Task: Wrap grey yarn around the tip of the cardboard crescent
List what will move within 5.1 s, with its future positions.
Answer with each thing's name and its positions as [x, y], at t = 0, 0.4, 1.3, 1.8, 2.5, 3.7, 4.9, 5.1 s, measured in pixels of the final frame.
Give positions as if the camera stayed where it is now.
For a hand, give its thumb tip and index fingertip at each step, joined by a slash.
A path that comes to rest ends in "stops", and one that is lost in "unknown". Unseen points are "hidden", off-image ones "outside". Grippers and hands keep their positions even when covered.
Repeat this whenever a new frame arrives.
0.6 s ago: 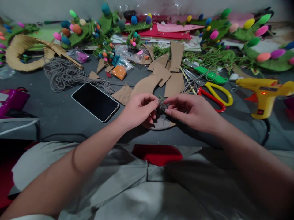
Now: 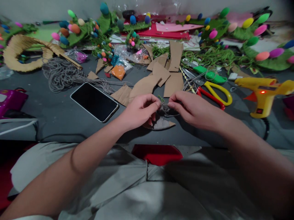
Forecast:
left hand: [161, 104]/[160, 108] [161, 105]/[160, 109] [160, 103]/[158, 107] [160, 104]/[158, 107] [159, 103]/[159, 107] [159, 104]/[159, 107] [161, 106]/[164, 101] [164, 108]/[166, 97]
right hand: [170, 105]/[172, 108] [180, 94]/[179, 92] [187, 91]/[185, 89] [192, 87]/[195, 78] [169, 98]/[176, 109] [175, 88]/[178, 93] [166, 104]/[165, 108] [165, 105]/[164, 108]

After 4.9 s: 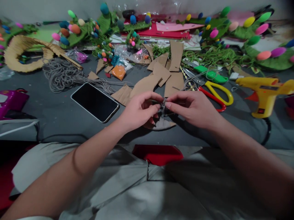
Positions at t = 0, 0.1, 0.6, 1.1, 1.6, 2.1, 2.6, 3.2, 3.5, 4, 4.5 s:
left hand: [162, 106]/[164, 101] [164, 108]/[167, 97] [162, 103]/[160, 103] [160, 101]/[162, 97] [162, 105]/[160, 100] [148, 90]/[149, 91] [151, 87]/[150, 92] [164, 111]/[163, 100] [164, 108]/[166, 103] [165, 107]/[163, 108] [163, 106]/[161, 104]
right hand: [166, 104]/[165, 108] [166, 105]/[165, 108] [167, 107]/[167, 109] [169, 105]/[168, 108] [171, 106]/[171, 108] [175, 110]/[175, 111] [175, 110]/[175, 111] [170, 107]/[172, 110] [168, 105]/[170, 109] [169, 104]/[167, 108] [168, 106]/[167, 109]

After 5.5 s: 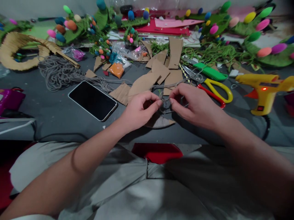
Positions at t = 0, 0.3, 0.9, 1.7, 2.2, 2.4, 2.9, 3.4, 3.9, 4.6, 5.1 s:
left hand: [164, 103]/[161, 106] [164, 102]/[161, 107] [164, 102]/[161, 106] [164, 105]/[165, 103] [164, 107]/[165, 100] [163, 106]/[164, 104] [162, 106]/[163, 106] [162, 106]/[163, 105] [163, 106]/[164, 106] [163, 109]/[164, 110] [161, 108]/[162, 109]
right hand: [171, 103]/[171, 102] [166, 106]/[164, 104] [165, 101]/[166, 105] [164, 101]/[166, 105] [164, 100]/[168, 108] [166, 94]/[172, 107] [171, 94]/[178, 103] [184, 77]/[190, 93] [198, 77]/[202, 95] [190, 72]/[190, 78] [188, 71]/[186, 73]

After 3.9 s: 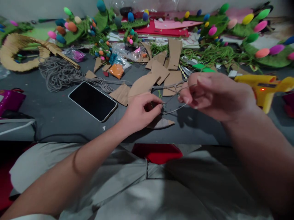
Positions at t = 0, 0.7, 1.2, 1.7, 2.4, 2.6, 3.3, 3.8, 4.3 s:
tangled grey yarn strand: [166, 106] [168, 107] [167, 107] [168, 106] [160, 100] [161, 101] [161, 102] [162, 104] [162, 101]
left hand: [162, 107]/[163, 106] [163, 109]/[164, 111] [160, 109]/[161, 110] [170, 110]/[166, 110] [164, 99]/[161, 97] [163, 95]/[157, 96] [160, 103]/[161, 97] [163, 104]/[160, 105] [159, 95]/[156, 100]
right hand: [197, 79]/[201, 96] [189, 73]/[189, 79] [187, 72]/[185, 75] [183, 74]/[180, 74] [159, 110]/[164, 105] [166, 98]/[164, 102] [190, 77]/[190, 93] outside/[261, 52] unknown

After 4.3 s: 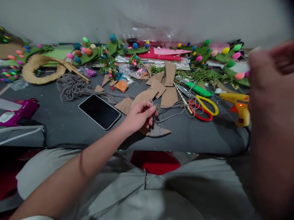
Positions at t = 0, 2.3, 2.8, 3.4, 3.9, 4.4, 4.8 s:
left hand: [157, 107]/[155, 111] [153, 102]/[152, 105] [149, 99]/[151, 103] [156, 101]/[156, 106] [159, 105]/[158, 111] [151, 99]/[152, 105] [140, 101]/[139, 107]

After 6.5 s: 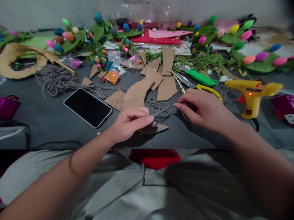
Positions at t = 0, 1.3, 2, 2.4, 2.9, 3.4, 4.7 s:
left hand: [154, 117]/[139, 132] [157, 118]/[160, 118] [157, 117]/[153, 120] [158, 116]/[145, 112] [159, 114]/[157, 113] [156, 116]/[151, 119] [159, 115]/[157, 119]
right hand: [176, 107]/[179, 109] [187, 95]/[192, 98] [196, 89]/[200, 92] [203, 83]/[209, 87] [217, 71]/[224, 75] [246, 52]/[245, 50] [166, 106]/[161, 115]

